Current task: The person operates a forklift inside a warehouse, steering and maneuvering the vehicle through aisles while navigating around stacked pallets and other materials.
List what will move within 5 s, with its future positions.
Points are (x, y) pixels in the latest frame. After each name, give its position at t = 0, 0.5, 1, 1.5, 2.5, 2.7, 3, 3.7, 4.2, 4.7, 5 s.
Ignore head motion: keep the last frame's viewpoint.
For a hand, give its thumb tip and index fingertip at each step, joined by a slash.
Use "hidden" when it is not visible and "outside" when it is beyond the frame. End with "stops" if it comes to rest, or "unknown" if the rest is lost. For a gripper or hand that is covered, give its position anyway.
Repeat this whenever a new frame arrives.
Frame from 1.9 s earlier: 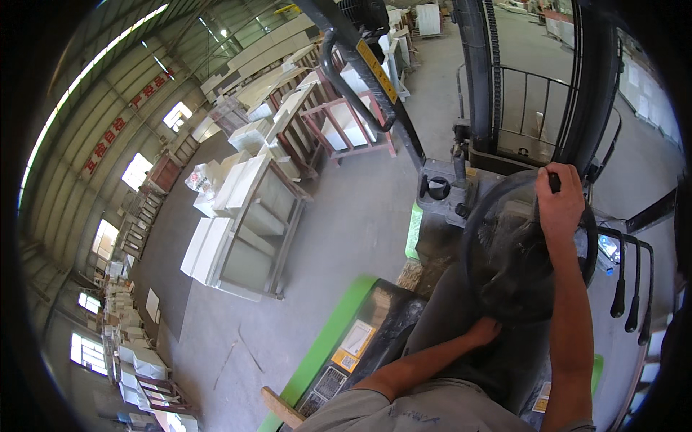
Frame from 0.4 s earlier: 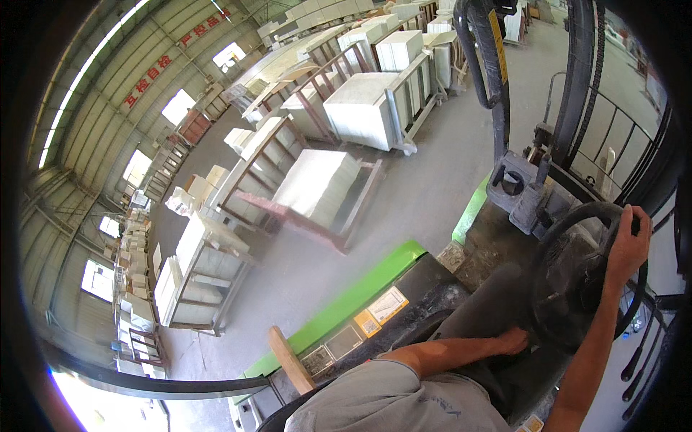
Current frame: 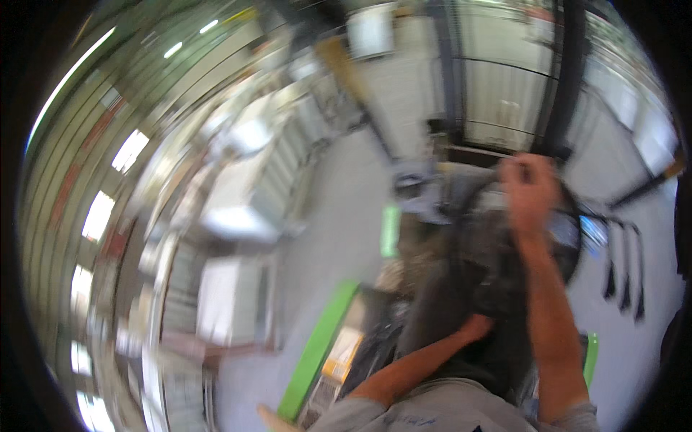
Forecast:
black steering wheel: (517, 243) (513, 114) (483, 68) (494, 75) (494, 80) (490, 76) (473, 54) (471, 37) (467, 26) (468, 18) (465, 13)
green and black forklift: (470, 205) (518, 89) (516, 69) (517, 69) (510, 67) (506, 63) (487, 43) (479, 29) (472, 20) (470, 13) (466, 8)
left hand: (489, 325)/(492, 322) (496, 227)/(494, 224) (487, 151)/(484, 152) (490, 160)/(483, 164) (492, 172)/(489, 177) (485, 169)/(482, 176) (476, 147)/(472, 153) (476, 125)/(471, 132) (473, 104)/(472, 108) (477, 82)/(475, 89) (474, 78)/(473, 81)
right hand: (513, 165)/(517, 166) (481, 72)/(490, 68) (460, 35)/(466, 34) (474, 42)/(480, 39) (477, 49)/(482, 47) (475, 46)/(480, 44) (481, 41)/(485, 40) (470, 23)/(474, 22) (448, 12)/(452, 11) (452, 7)/(455, 6) (451, 4)/(454, 3)

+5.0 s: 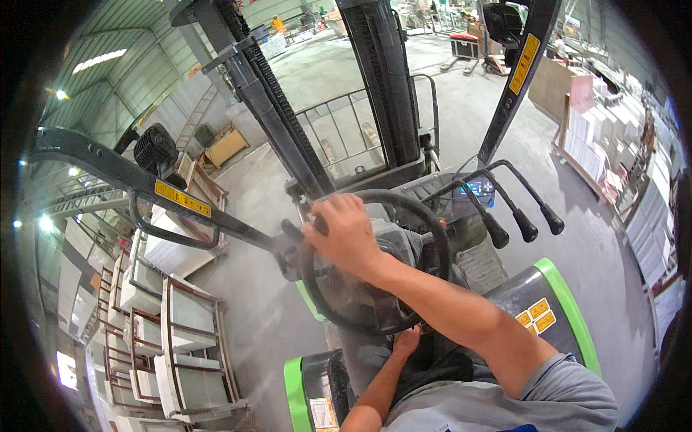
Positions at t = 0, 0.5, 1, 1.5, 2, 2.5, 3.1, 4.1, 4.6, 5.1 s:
black steering wheel: (376, 262) (364, 159) (345, 109) (329, 87) (321, 69) (320, 57) (313, 47) (301, 43) stops
green and black forklift: (372, 217) (359, 170) (346, 134) (335, 112) (328, 99) (325, 85) (317, 74) (307, 67) (300, 65) (298, 66)
left hand: (419, 332)/(416, 329) (407, 240)/(403, 240) (384, 178)/(382, 181) (357, 131)/(358, 137) (347, 107)/(346, 110) (344, 84)/(344, 86) (331, 67)/(332, 69) (318, 56)/(320, 58) (310, 58)/(310, 59) (306, 58)/(307, 59)
right hand: (308, 226)/(316, 214) (335, 111)/(339, 104) (335, 76)/(339, 69) (324, 61)/(327, 57) (302, 55)/(303, 51) (307, 59)/(307, 56) (314, 47)/(313, 45) (295, 46)/(293, 44) (284, 44)/(284, 43) (287, 39)/(287, 39)

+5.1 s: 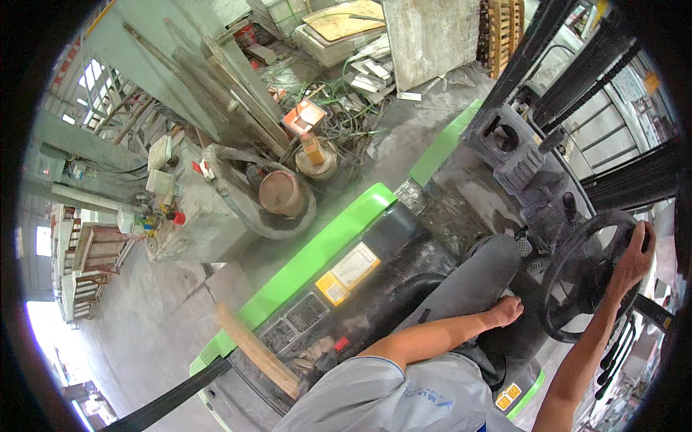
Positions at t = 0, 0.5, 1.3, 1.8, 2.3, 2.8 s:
black steering wheel: (592, 276) (624, 214) (645, 144) (645, 144) (643, 120) (638, 120)
black hydraulic control lever: (616, 346) (616, 346) (669, 237) (676, 203) (677, 195) hidden
green and black forklift: (555, 208) (578, 172) (597, 132) (597, 132) (595, 120) (594, 120)
left hand: (521, 309)/(517, 309) (572, 247)/(566, 253) (610, 198)/(607, 203) (612, 103)/(616, 113) (615, 59)/(616, 66) (610, 60)/(612, 71)
right hand: (642, 225)/(644, 223) (652, 167)/(653, 166) (676, 176)/(676, 179) unknown

